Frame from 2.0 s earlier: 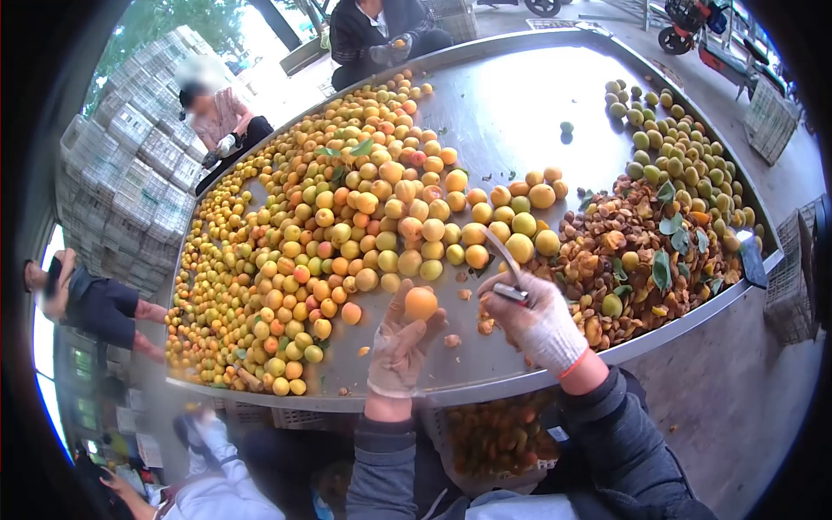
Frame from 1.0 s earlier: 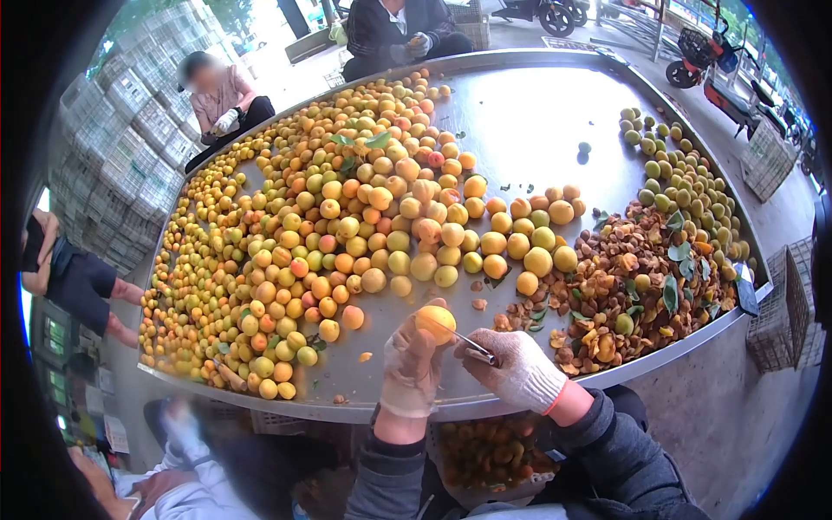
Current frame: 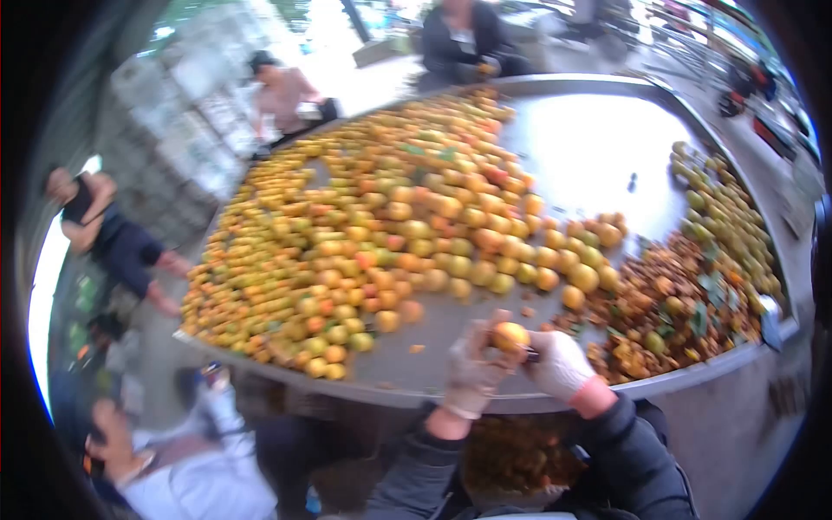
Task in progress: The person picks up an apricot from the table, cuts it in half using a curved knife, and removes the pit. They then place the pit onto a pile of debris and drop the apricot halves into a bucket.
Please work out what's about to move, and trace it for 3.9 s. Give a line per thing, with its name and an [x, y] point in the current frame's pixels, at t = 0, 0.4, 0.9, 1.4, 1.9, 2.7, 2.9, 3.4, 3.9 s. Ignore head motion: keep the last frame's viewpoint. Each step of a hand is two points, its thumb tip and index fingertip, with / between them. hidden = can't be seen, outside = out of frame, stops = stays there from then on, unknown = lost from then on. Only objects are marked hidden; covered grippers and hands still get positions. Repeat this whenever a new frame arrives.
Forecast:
curved knife with red handle: [530, 354] [570, 320] [582, 424] [566, 457] [581, 465] [595, 457] [596, 459] [587, 464] [585, 467]
orange apricot: [511, 339] [585, 294] [618, 395] [609, 430] [624, 433] [636, 422] [639, 422] [628, 429] [624, 433]
left hand: [524, 348]/[504, 317] [427, 420]/[408, 393] [360, 485]/[349, 464] [363, 504]/[358, 487] [368, 506]/[371, 499] [380, 485]/[371, 469] [378, 482]/[369, 466] stops
right hand: [523, 356]/[515, 347] [560, 323]/[557, 320] [585, 398]/[586, 400] [579, 433]/[581, 441] [594, 437]/[604, 450] [607, 428]/[610, 428] [609, 430]/[613, 429] [597, 438]/[599, 434] [593, 443]/[595, 437]

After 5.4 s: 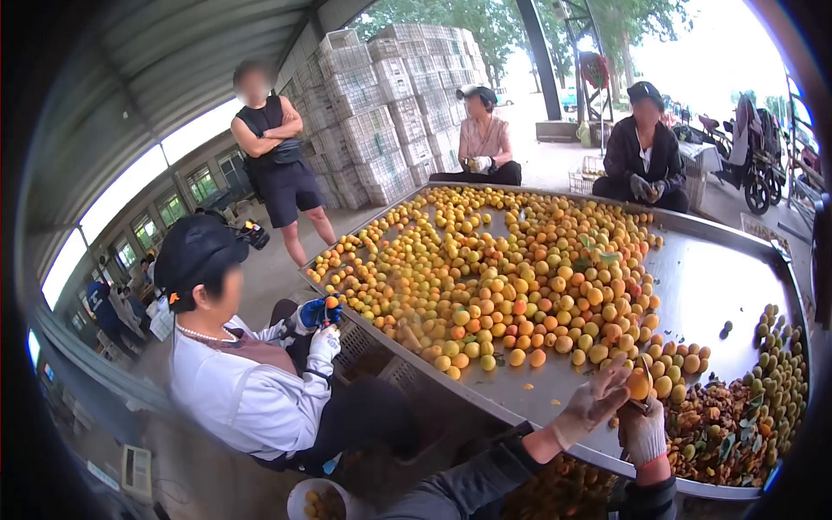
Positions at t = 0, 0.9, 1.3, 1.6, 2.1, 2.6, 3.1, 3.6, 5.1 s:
curved knife with red handle: [646, 395] [625, 400] [619, 403] [619, 402] [628, 402] [664, 386] [648, 385] [639, 407] [683, 384]
orange apricot: [637, 385] [620, 381] [623, 378] [622, 384] [625, 385] [623, 379] [631, 387] [603, 372] [617, 406]
left hand: [629, 389]/[624, 363] [627, 391]/[625, 362] [633, 384]/[626, 363] [634, 398]/[627, 371] [630, 399]/[630, 367] [627, 386]/[629, 362] [626, 392]/[634, 368] [595, 357]/[609, 361] [618, 384]/[623, 391]
right hand: [626, 402]/[619, 403] [614, 397]/[606, 391] [608, 400]/[609, 392] [601, 413]/[600, 407] [611, 403]/[613, 397] [641, 393]/[642, 386] [631, 380]/[629, 378] [622, 413]/[615, 407] [672, 366]/[677, 356]

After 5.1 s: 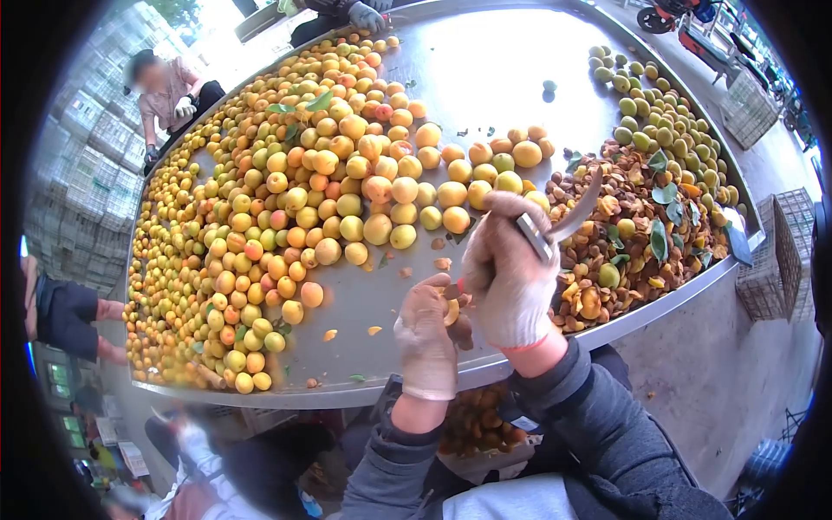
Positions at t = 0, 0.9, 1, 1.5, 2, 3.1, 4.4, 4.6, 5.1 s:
curved knife with red handle: [546, 237] [522, 237] [521, 236] [534, 227] [416, 298] [539, 236] [618, 490] [618, 473] [609, 496]
orange apricot: [450, 311] [464, 302] [454, 303] [456, 304] [392, 289] [504, 423] hidden hidden hidden
left hand: [424, 284]/[443, 279] [448, 277]/[462, 270] [444, 282]/[462, 274] [427, 277]/[449, 263] [374, 280]/[391, 264] [511, 429]/[509, 394] unknown
right hand: [500, 215]/[500, 192] [498, 210]/[487, 191] [499, 207]/[486, 187] [509, 201]/[498, 180] [406, 310]/[400, 286] [514, 259]/[510, 243] [584, 516]/[582, 498] [577, 501]/[577, 486] [582, 516]/[578, 505]

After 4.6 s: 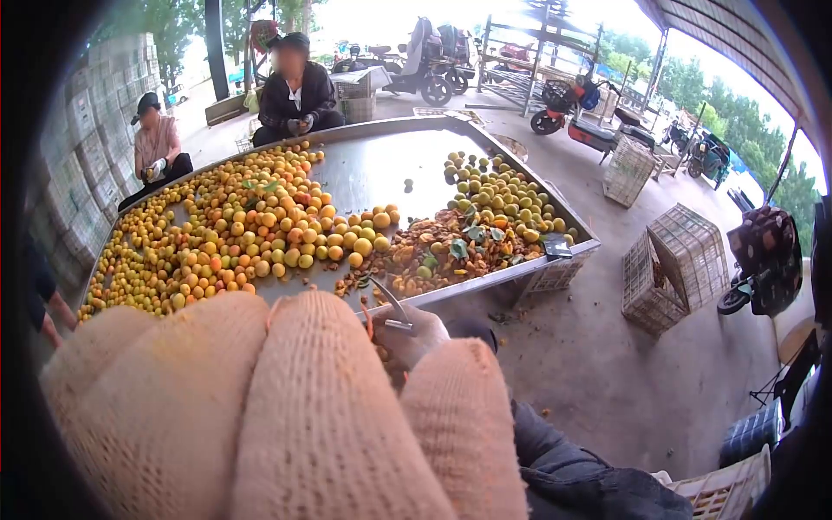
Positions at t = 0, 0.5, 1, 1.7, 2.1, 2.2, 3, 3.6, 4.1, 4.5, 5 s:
curved knife with red handle: [398, 312] [392, 320] [396, 322] [387, 300] [370, 243] [357, 230] [329, 255] [309, 273] [315, 272] [315, 273] [314, 281]
yellow-orange apricot: [234, 301] [234, 301] [234, 301] [234, 301] [234, 301] [232, 297] [280, 253] [294, 263] [304, 265] [302, 263] [304, 270]
left hand: [395, 486]/[366, 372] [432, 448]/[370, 263] [122, 398]/[82, 285] [165, 304]/[151, 290] [217, 308]/[219, 306] [238, 292]/[223, 289] [267, 248]/[271, 239] [286, 257]/[289, 251] [302, 261]/[305, 257] [305, 262]/[295, 250] [307, 269]/[296, 254]
right hand: [377, 332]/[375, 324] [380, 337]/[372, 324] [376, 340]/[371, 332] [369, 315]/[366, 313] [351, 253]/[349, 251] [341, 240]/[339, 238] [316, 270]/[312, 267] [305, 279]/[301, 278] [308, 280]/[301, 270] [306, 282]/[299, 271] [306, 291]/[299, 285]

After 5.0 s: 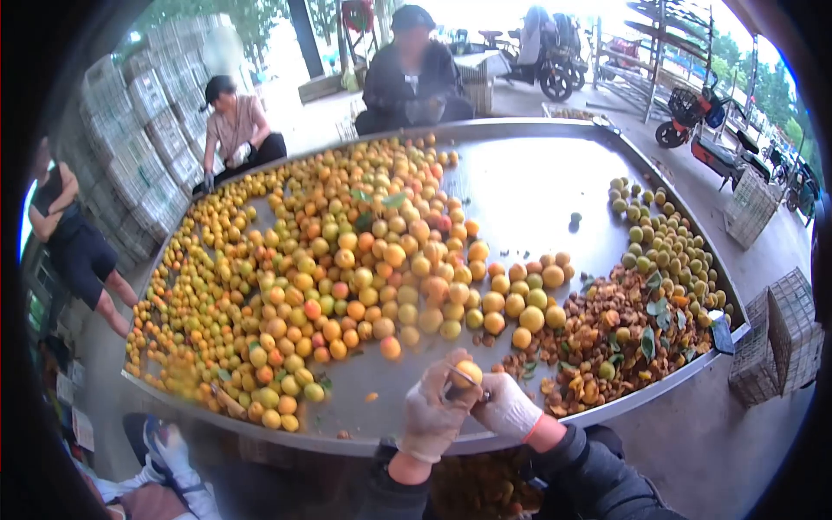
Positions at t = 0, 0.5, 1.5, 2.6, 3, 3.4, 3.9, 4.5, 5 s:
curved knife with red handle: [477, 389] [481, 386] [506, 358] [583, 350] [576, 346] [552, 342] [467, 385] [566, 324] [591, 323]
yellow-orange apricot: [467, 377] [474, 377] [472, 377] [500, 392] [494, 396] [487, 400] [457, 369] [443, 380] [488, 432]
left hand: [478, 387]/[460, 358] [485, 393]/[473, 359] [448, 369]/[446, 346] [488, 369]/[505, 370] [484, 368]/[499, 374] [471, 369]/[495, 367] [450, 369]/[445, 352] [433, 360]/[440, 357] [483, 358]/[478, 356]
right hand: [464, 402]/[454, 392] [467, 407]/[470, 406] [482, 372]/[474, 373] [561, 338]/[556, 319] [546, 329]/[538, 316] [548, 313]/[538, 304] [472, 392]/[467, 369] [536, 328]/[533, 324] [567, 321]/[564, 314]

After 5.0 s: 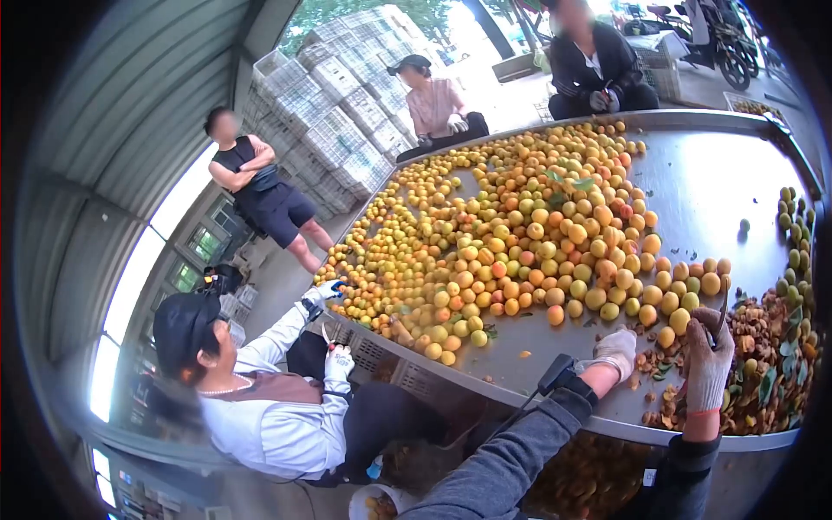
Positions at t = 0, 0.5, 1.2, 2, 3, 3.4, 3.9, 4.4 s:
curved knife with red handle: [715, 333] [725, 349] [697, 341] [613, 366] [617, 364] [615, 359] [607, 353] [602, 351]
yellow-orange apricot: [595, 407] [604, 469] hidden hidden hidden hidden hidden hidden
red-blushed apricot: [555, 315] [555, 315] [583, 319] [599, 339] [597, 344] [589, 346] stops
left hand: [628, 349]/[625, 346] [604, 459]/[613, 443] [581, 330]/[583, 309] [584, 329]/[605, 333] [612, 360]/[608, 331] [607, 360]/[603, 328] [601, 356]/[600, 329] [598, 360]/[603, 327]
right hand: [695, 323]/[694, 316] [703, 340]/[703, 332] [674, 345]/[674, 338] [604, 375]/[600, 365] [604, 371]/[600, 361] [595, 382]/[595, 375] [584, 372]/[584, 363] [581, 372]/[581, 363]

